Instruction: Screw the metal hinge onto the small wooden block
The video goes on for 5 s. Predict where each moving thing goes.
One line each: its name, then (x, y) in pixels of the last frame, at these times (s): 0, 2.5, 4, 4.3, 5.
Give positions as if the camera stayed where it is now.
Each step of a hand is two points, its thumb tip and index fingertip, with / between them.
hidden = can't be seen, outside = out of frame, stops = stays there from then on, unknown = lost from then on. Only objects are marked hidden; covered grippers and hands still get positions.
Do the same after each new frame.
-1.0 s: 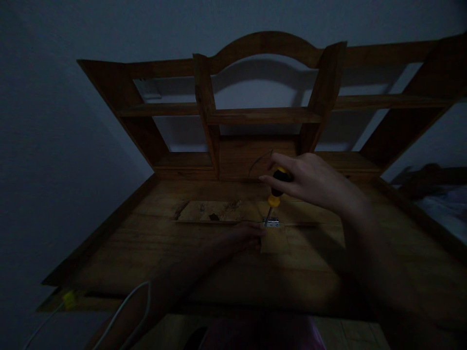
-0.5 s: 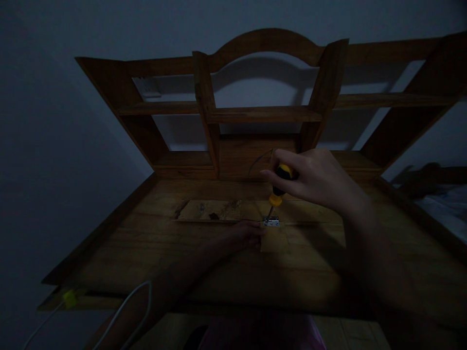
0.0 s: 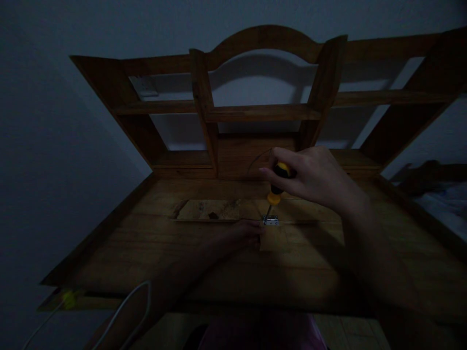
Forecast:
yellow and black screwdriver: (274, 195) (368, 187) hidden outside (451, 276)
right hand: (264, 172)/(275, 169) (378, 142)/(392, 142) unknown

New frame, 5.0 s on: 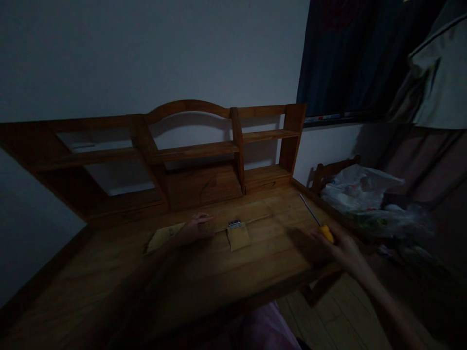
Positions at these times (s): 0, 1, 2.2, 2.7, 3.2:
yellow and black screwdriver: (324, 230) (258, 213) (272, 214) hidden hidden
small wooden block with metal hinge: (239, 237) (232, 213) (231, 217) (234, 220) (239, 237)
left hand: (214, 235)/(215, 218) (232, 212)/(231, 214) (227, 217)/(227, 221) (227, 224)/(226, 221) (224, 241)/(224, 215)
right hand: (314, 238)/(319, 240) (248, 213)/(249, 213) (266, 202)/(271, 212) unknown

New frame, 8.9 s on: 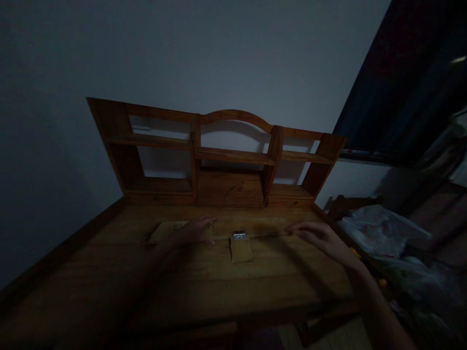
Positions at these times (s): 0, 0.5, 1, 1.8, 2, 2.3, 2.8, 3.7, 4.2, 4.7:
yellow and black screwdriver: hidden hidden hidden (257, 218) (258, 218) (255, 220) (255, 222) (301, 244) (291, 254) (290, 248)
left hand: (214, 243)/(218, 219) (236, 233)/(239, 232) (236, 239)/(240, 237) (234, 239)/(236, 237) (236, 241)/(237, 238) (238, 237)/(236, 237) (236, 239)/(235, 239) stops
right hand: (304, 237)/(294, 236) (356, 257)/(355, 256) unknown

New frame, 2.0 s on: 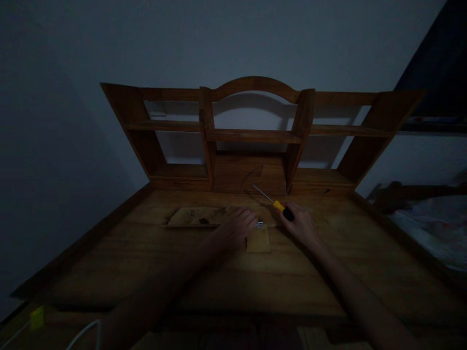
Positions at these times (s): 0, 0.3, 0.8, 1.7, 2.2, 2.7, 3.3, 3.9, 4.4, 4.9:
yellow and black screwdriver: (279, 206) (275, 208) (275, 211) (335, 241) (320, 252) (320, 246) stops
right hand: (278, 212)/(279, 207) (275, 214)/(275, 210) (274, 215)/(276, 211) (338, 247)/(336, 238) (326, 255)/(321, 245) (275, 223)/(278, 228) (262, 260)/(267, 237) (260, 259)/(257, 233) (265, 245)/(259, 237) (266, 245)/(258, 236)

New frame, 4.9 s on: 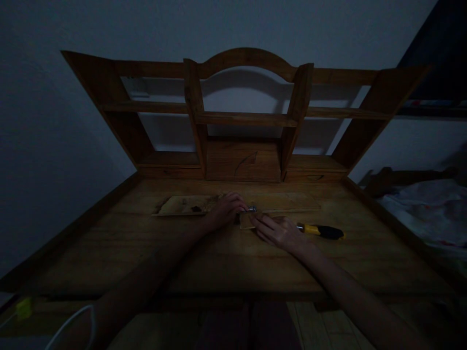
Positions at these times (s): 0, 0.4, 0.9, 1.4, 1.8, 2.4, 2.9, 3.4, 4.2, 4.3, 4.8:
yellow and black screwdriver: (312, 229) (312, 229) (312, 229) (311, 231) (323, 184) (239, 169) (249, 169) (244, 173) stops
left hand: (243, 208)/(247, 211) (246, 210)/(244, 209) (243, 202)/(241, 206) (238, 199)/(241, 198) (239, 198)/(241, 198) (242, 203)/(244, 203) (240, 206)/(245, 208) stops
right hand: (259, 230)/(252, 221) (259, 229)/(251, 221) (254, 237)/(250, 227) (321, 239)/(315, 223) (335, 182)/(342, 173) (241, 159)/(251, 152) (248, 158)/(256, 153) (241, 163)/(248, 157) (240, 164)/(237, 142) (243, 164)/(239, 139) (234, 158)/(245, 151)

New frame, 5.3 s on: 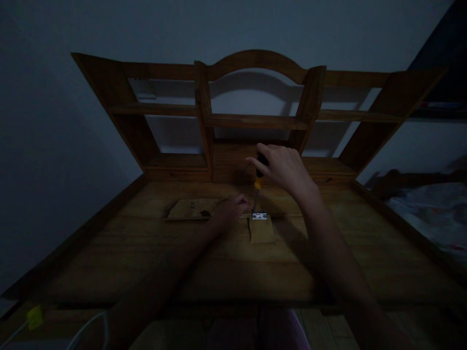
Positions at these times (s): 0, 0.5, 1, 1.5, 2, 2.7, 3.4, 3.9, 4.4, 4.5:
right hand: (251, 160)/(257, 158) (249, 163)/(256, 159) (250, 167)/(253, 158) (251, 164)/(255, 160) (254, 161)/(255, 158) (254, 169)/(250, 158) (255, 164)/(252, 157) (256, 164)/(250, 154) (256, 167)/(246, 155) (257, 170)/(244, 155)

